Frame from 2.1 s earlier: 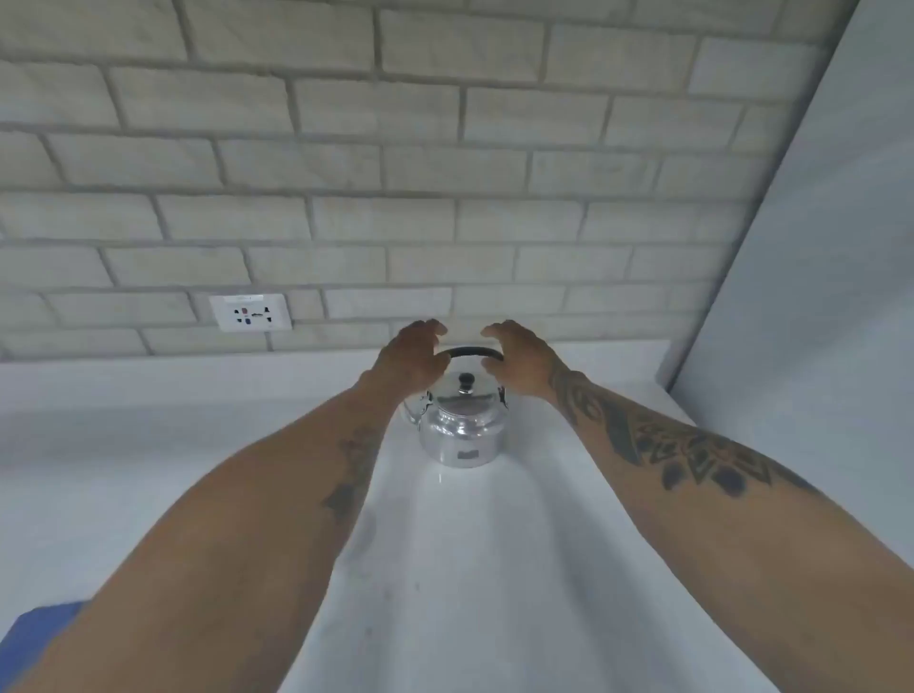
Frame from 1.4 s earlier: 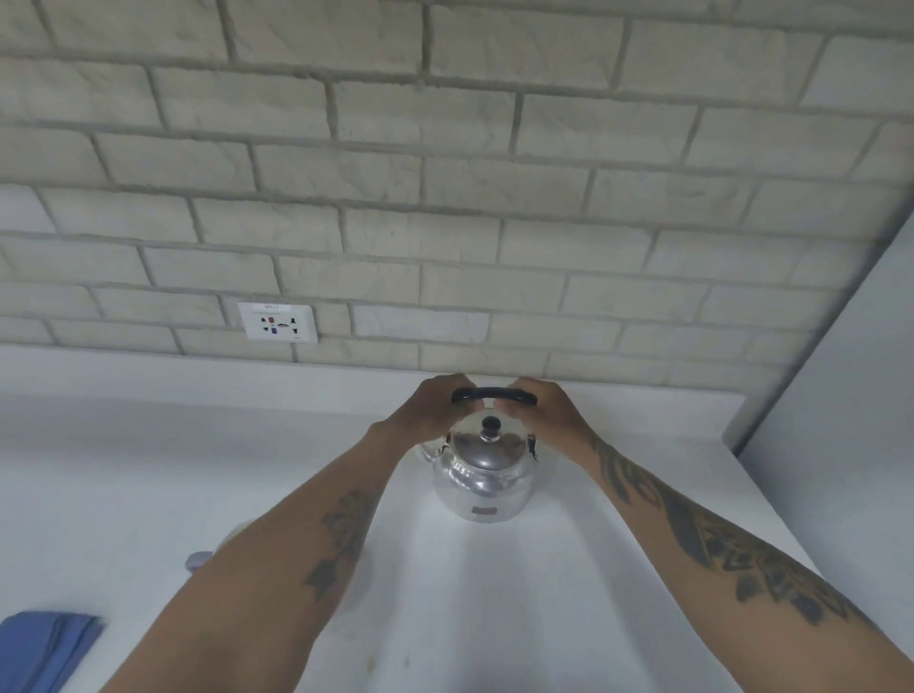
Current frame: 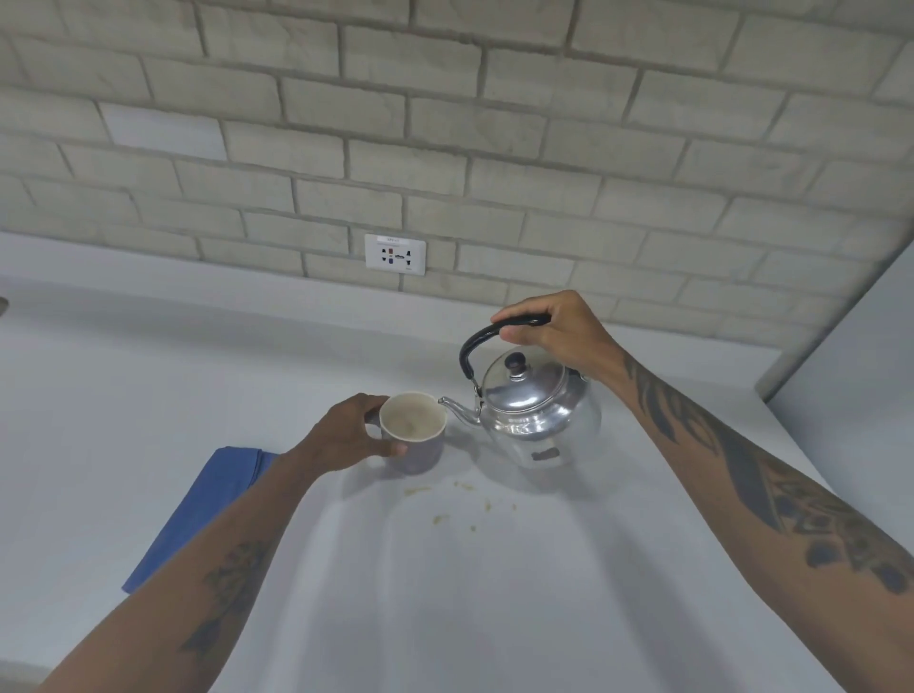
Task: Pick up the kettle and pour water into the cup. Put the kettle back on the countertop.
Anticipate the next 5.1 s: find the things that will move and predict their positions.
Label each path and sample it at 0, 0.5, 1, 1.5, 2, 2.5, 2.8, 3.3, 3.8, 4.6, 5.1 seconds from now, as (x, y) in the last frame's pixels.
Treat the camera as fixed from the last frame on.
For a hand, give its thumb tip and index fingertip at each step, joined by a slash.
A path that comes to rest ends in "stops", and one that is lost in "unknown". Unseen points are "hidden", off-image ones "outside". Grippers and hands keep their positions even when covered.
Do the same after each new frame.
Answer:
silver kettle with black handle: (534, 409) (533, 392) (540, 380) (541, 374) (542, 372) (546, 367) (548, 363) (547, 400) (558, 396) (622, 369) (606, 379)
left hand: (406, 453)/(407, 409) (405, 452)/(404, 410) (408, 454)/(404, 410) (408, 454)/(403, 410) (408, 454)/(403, 410) (408, 454)/(404, 412) (408, 454)/(402, 410) (403, 456)/(395, 412) (493, 337)/(487, 285) (619, 298)/(621, 296) (606, 325)/(608, 323)
right hand: (504, 335)/(497, 320) (478, 321)/(469, 309) (475, 315)/(466, 304) (472, 313)/(464, 302) (469, 311)/(461, 303) (467, 309)/(461, 300) (467, 306)/(461, 297) (515, 326)/(507, 313) (565, 311)/(567, 309) (658, 302)/(658, 301) (637, 337)/(638, 328)

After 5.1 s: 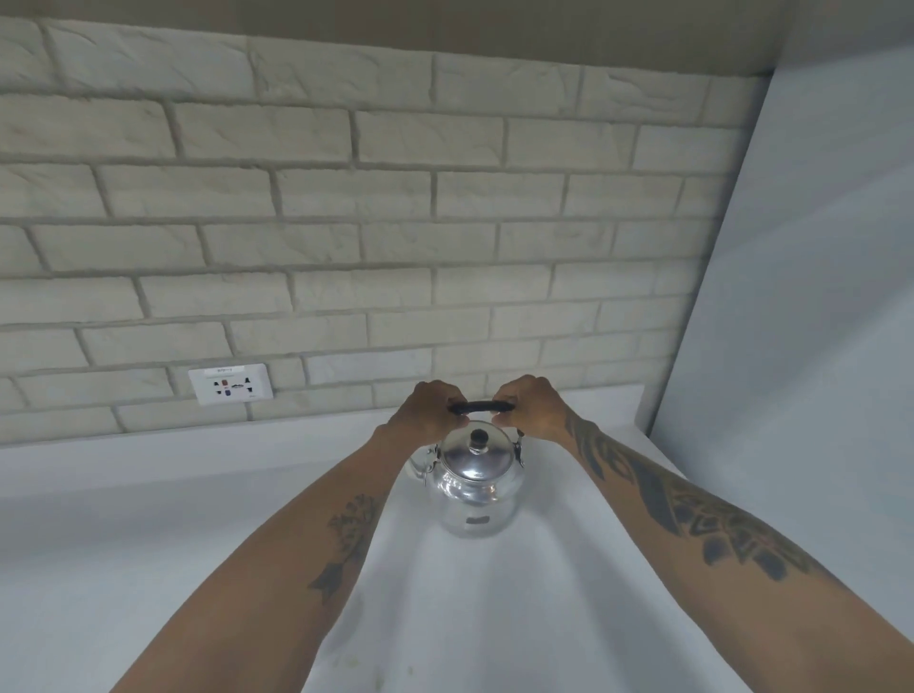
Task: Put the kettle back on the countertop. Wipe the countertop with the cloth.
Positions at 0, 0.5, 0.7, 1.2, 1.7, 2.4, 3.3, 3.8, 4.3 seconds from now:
silver kettle with black handle: (477, 481) (467, 488) (467, 489) (457, 495) stops
left hand: (463, 422)/(465, 419) (450, 431)/(451, 429) (441, 431)/(449, 431) (324, 455)/(301, 403) outside outside outside outside outside
right hand: (498, 425)/(495, 417) (487, 429)/(484, 429) (485, 427)/(485, 428) (396, 420)/(401, 380) (23, 614)/(36, 545) outside (373, 621)/(378, 614) (466, 617)/(463, 578) outside/(453, 657)

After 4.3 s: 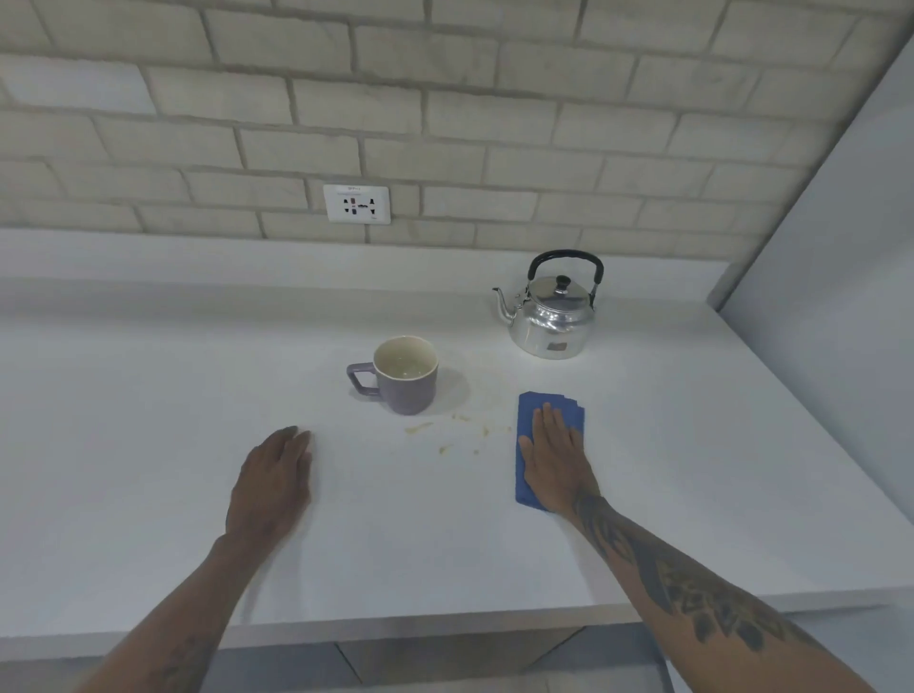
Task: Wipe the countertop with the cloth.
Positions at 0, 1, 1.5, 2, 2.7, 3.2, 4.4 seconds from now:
folded blue cloth: (547, 450) (450, 455) (379, 498) (449, 473) (489, 456) (494, 466) (404, 392)
left hand: (297, 460)/(302, 439) (295, 462)/(301, 443) (293, 460)/(297, 442) (295, 459)/(301, 436) (299, 464)/(302, 440) (465, 454)/(431, 452) (389, 439)/(378, 440)
right hand: (529, 445)/(541, 429) (431, 446)/(447, 421) (361, 497)/(369, 471) (430, 467)/(437, 432) (472, 452)/(477, 415) (484, 405)/(479, 390) (415, 332)/(424, 330)

